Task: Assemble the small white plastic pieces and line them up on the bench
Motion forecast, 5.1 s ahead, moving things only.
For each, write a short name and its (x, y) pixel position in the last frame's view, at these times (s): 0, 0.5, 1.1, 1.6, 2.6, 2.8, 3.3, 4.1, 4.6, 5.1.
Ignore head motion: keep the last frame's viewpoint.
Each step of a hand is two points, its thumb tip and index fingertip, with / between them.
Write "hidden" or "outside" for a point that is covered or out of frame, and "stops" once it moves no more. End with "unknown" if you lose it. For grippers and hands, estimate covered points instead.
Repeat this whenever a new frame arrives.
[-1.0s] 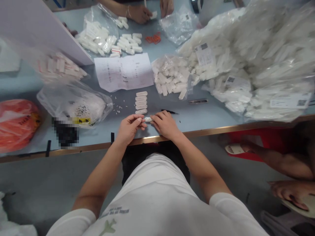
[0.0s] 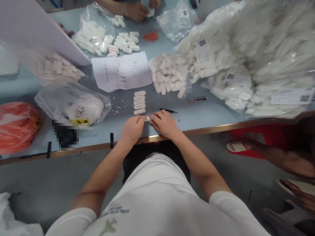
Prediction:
black tweezers: (168, 111) (168, 111) (168, 111) (168, 111) (167, 111) (170, 107) (159, 115) stops
left hand: (144, 120)/(146, 120) (144, 122)/(146, 118) (144, 121)/(145, 119) (145, 122)/(148, 118) (148, 123)/(151, 116) (150, 123)/(146, 113) (150, 122)/(149, 118) stops
right hand: (150, 122)/(150, 117) (151, 121)/(150, 118) (150, 121)/(150, 118) (150, 121)/(150, 115) (166, 111)/(168, 111) (169, 108)/(168, 107) (153, 116)/(152, 114) (152, 117)/(153, 117) stops

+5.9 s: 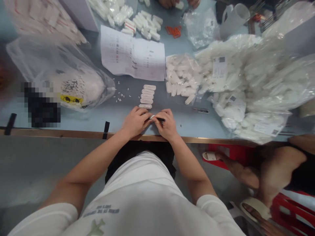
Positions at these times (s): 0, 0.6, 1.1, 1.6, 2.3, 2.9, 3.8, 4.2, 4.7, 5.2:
black tweezers: (161, 119) (163, 117) (160, 119) (165, 116) (162, 117) (165, 116) (165, 116) (162, 117) (165, 117) (166, 116)
right hand: (153, 118)/(153, 120) (156, 116)/(155, 116) (153, 118)/(152, 120) (157, 115)/(156, 115) (155, 116)/(154, 118) (158, 115)/(157, 116) (159, 114)/(158, 116) (156, 116)/(155, 118) (158, 115)/(157, 117) (160, 114)/(159, 115)

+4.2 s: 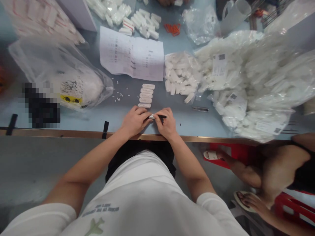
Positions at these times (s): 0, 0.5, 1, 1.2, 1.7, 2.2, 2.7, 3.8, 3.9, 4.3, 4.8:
black tweezers: (161, 116) (164, 116) (165, 115) (165, 115) (162, 115) (166, 115) (161, 116) (166, 115) (166, 115) (164, 116) (168, 115)
right hand: (155, 115)/(154, 118) (157, 115)/(156, 116) (159, 114)/(158, 115) (158, 114)/(158, 115) (156, 115)/(155, 117) (160, 113)/(159, 115) (156, 115)/(155, 117) (159, 114)/(159, 116) (159, 114)/(158, 116) (158, 115)/(157, 118) (161, 113)/(160, 115)

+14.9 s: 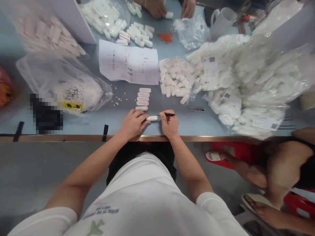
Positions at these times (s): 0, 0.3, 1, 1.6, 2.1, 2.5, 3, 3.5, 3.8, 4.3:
small white plastic housing: (153, 119) (148, 120) (138, 113) stops
black tweezers: (168, 115) (168, 115) (175, 115) (181, 107) (183, 113) stops
small white plastic housing: (185, 99) (185, 99) (185, 99) (184, 96) (182, 100) (174, 109) (157, 119) (154, 123) stops
left hand: (150, 121)/(149, 117) (144, 123)/(144, 118) (133, 116)/(130, 116) (132, 116)/(131, 113) (132, 116)/(132, 113) (132, 116)/(131, 114) (131, 116)/(131, 113) (116, 107)/(117, 105) (118, 105)/(119, 102) (115, 105)/(118, 103)
right hand: (162, 113)/(161, 114) (162, 113)/(161, 114) (171, 115)/(171, 112) (180, 99)/(187, 97) (182, 102)/(185, 98) (171, 112)/(174, 106) (161, 121)/(156, 117) (158, 123)/(158, 113) (157, 122)/(157, 115) (155, 124)/(154, 115)

